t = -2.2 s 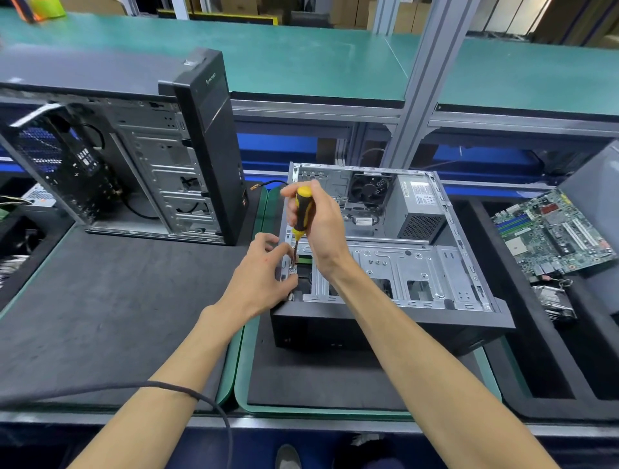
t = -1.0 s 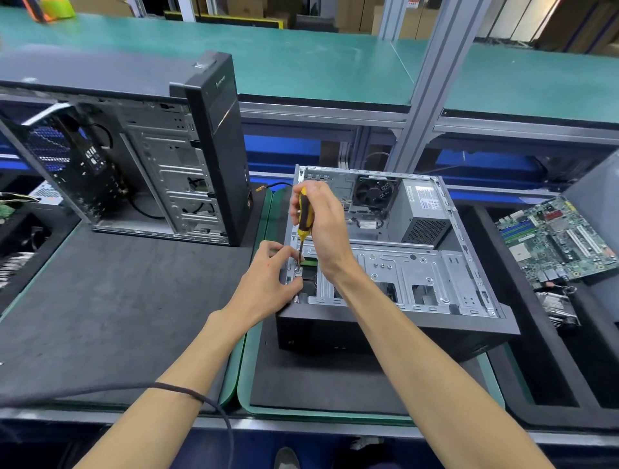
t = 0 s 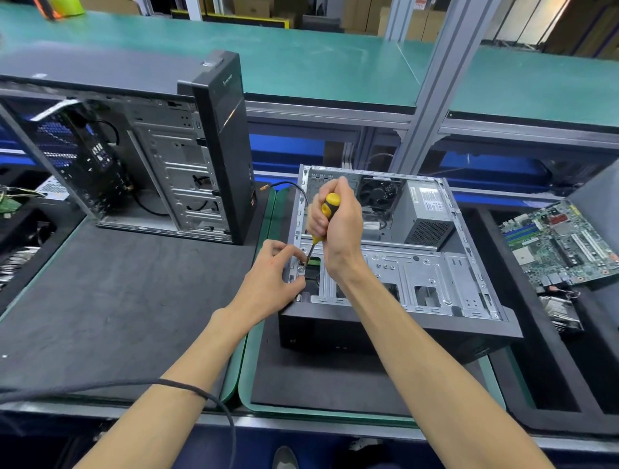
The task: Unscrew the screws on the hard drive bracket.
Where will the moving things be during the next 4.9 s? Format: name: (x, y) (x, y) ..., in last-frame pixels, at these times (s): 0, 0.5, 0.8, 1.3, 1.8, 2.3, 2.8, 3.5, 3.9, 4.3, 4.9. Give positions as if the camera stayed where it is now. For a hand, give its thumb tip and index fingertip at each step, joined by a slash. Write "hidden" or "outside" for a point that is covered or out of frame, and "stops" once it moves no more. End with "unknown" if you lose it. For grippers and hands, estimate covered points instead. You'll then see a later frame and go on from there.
yellow and black screwdriver: (320, 228) (327, 227) (335, 228) (336, 231) (331, 228) (318, 230) (317, 230) (316, 224) (357, 209) (433, 217) (429, 259)
left hand: (303, 278)/(305, 261) (301, 270)/(299, 266) (300, 260)/(298, 259) (304, 262)/(301, 261) (306, 257)/(300, 254) (301, 274)/(296, 261) (302, 274)/(298, 263) (304, 267)/(298, 261) (328, 251)/(329, 249) (376, 258)/(380, 257) (376, 273)/(380, 262)
right hand: (334, 181)/(318, 203) (340, 178)/(325, 199) (346, 180)/(332, 202) (345, 186)/(333, 204) (340, 185)/(328, 202) (326, 188)/(315, 205) (325, 187)/(315, 205) (326, 179)/(314, 198) (378, 160)/(362, 181) (452, 178)/(443, 189) (410, 220)/(410, 231)

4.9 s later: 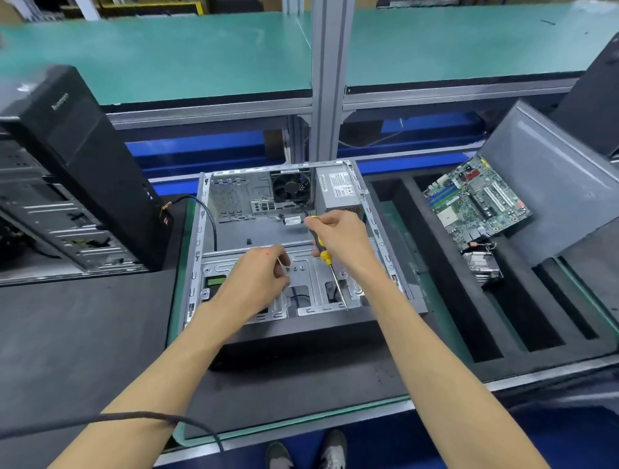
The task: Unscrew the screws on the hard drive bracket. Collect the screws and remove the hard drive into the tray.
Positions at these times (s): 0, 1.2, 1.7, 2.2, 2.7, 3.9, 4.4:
yellow and black screwdriver: (326, 257) (324, 273) stops
small screws: hidden hidden (320, 244) (333, 245) (331, 244) hidden hidden
left hand: (285, 278)/(287, 267) (285, 262)/(290, 262) (312, 238)/(324, 230) (295, 267)/(300, 261) (299, 265)/(303, 267) (292, 233)/(301, 230) (386, 248)/(401, 247)
right hand: (307, 217)/(310, 228) (319, 213)/(310, 221) (323, 224)/(296, 217) (336, 222)/(313, 215) (335, 223)/(314, 217) (297, 229)/(282, 225) (419, 232)/(437, 252)

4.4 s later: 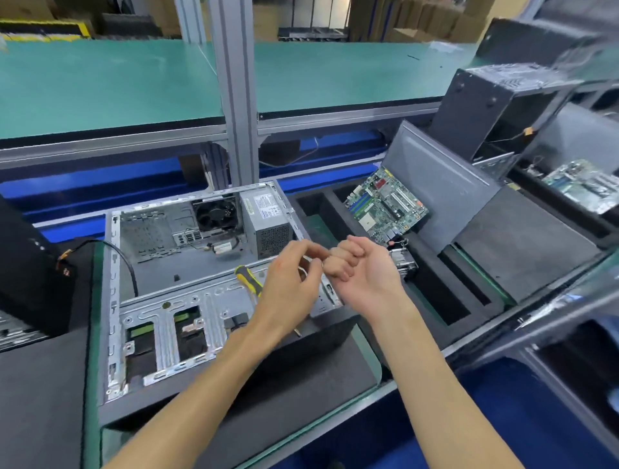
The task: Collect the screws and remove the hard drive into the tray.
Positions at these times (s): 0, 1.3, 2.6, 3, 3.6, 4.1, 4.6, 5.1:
yellow and black screwdriver: (255, 288) (255, 288) (254, 285) (308, 256) (380, 330) (361, 337) stops
left hand: (316, 261)/(329, 258) (382, 309)/(396, 309) (200, 304)/(227, 302) (268, 291)/(287, 291) (341, 317)/(356, 319) (327, 307)/(342, 306) (288, 297)/(308, 294) (156, 294)/(164, 281)
right hand: (343, 242)/(360, 258) (392, 301)/(383, 308) (249, 292)/(253, 277) (302, 257)/(308, 253) (379, 332)/(376, 315) (363, 337)/(361, 323) (367, 295)/(362, 299) (194, 296)/(188, 273)

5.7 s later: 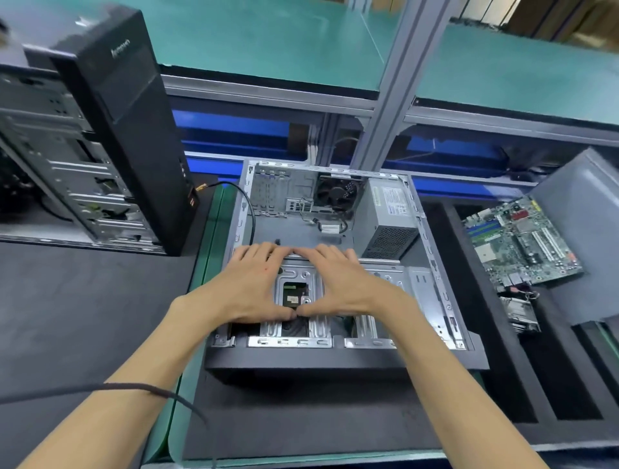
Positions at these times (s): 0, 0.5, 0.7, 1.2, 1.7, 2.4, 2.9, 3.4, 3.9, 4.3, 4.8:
hard drive with green circuit board: (292, 297) (292, 292) (292, 288) (295, 278) (294, 273) (290, 243) (293, 242) (295, 236) (281, 236) (287, 234) (301, 208)
left hand: (299, 310)/(293, 243) (284, 231)/(285, 235) (297, 237)/(287, 256) (302, 229)/(281, 253) (295, 220)/(285, 245) (290, 222)/(282, 222) (295, 222)/(283, 217) (290, 215)/(290, 213) (298, 306)/(298, 224) (295, 282)/(294, 220) (269, 235)/(265, 206)
right hand: (294, 307)/(295, 245) (298, 229)/(299, 256) (305, 226)/(314, 248) (310, 217)/(311, 244) (291, 331)/(301, 226) (287, 308)/(296, 229) (281, 296)/(302, 224) (298, 236)/(310, 245) (300, 225)/(303, 248) (299, 217)/(303, 238) (338, 189)/(326, 211)

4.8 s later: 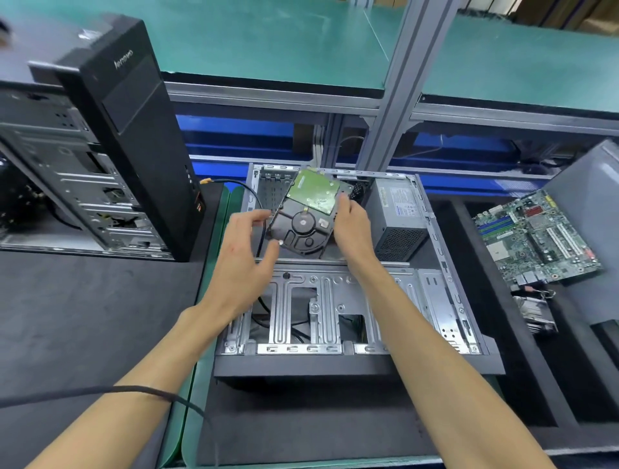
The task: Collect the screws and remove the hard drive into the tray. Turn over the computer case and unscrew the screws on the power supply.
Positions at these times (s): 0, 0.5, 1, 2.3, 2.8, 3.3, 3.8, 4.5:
hard drive with green circuit board: (307, 213) (319, 223) (361, 260) (602, 366) (551, 354) (557, 357) (568, 356) (568, 356)
left hand: (276, 241)/(270, 212) (281, 223)/(288, 208) (348, 225)/(370, 238) (564, 330)/(568, 323) (551, 328)/(557, 323) (544, 333)/(552, 331) (569, 317)/(582, 313) (324, 264)/(335, 258)
right hand: (344, 192)/(332, 215) (360, 191)/(344, 217) (414, 228)/(387, 247) outside (582, 372)/(583, 367) (598, 374)/(606, 360) (585, 312)/(585, 301) (362, 263)/(363, 239)

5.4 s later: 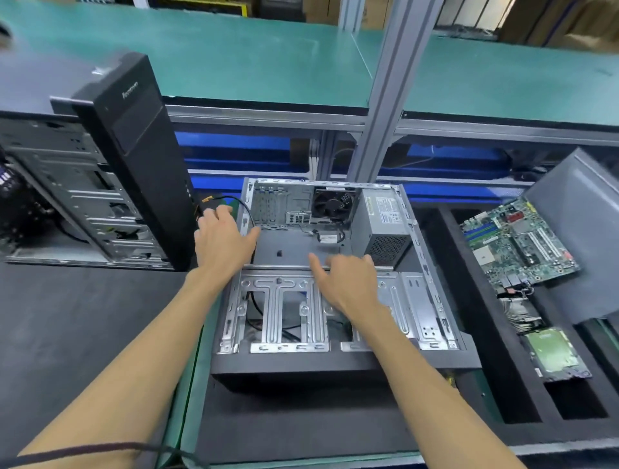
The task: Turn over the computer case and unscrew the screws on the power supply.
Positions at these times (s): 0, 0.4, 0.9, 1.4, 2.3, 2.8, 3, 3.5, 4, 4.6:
black cable with orange connector: (240, 202) (255, 190) (288, 221) (276, 242) stops
left hand: (257, 227)/(225, 212) (258, 217)/(258, 188) (288, 231)/(286, 208) (314, 273)/(309, 260) (308, 279)/(299, 262) (315, 277)/(301, 274) (318, 275)/(303, 274) (322, 272)/(306, 271) (316, 267)/(304, 270) (325, 256)/(325, 278)
right hand: (313, 253)/(332, 285) (315, 253)/(333, 288) (319, 252)/(331, 284) (327, 251)/(327, 275) (322, 261)/(327, 273) (325, 254)/(328, 278) (327, 255)/(331, 280) (329, 255)/(335, 280) (330, 254)/(335, 274) (339, 271)/(376, 278)

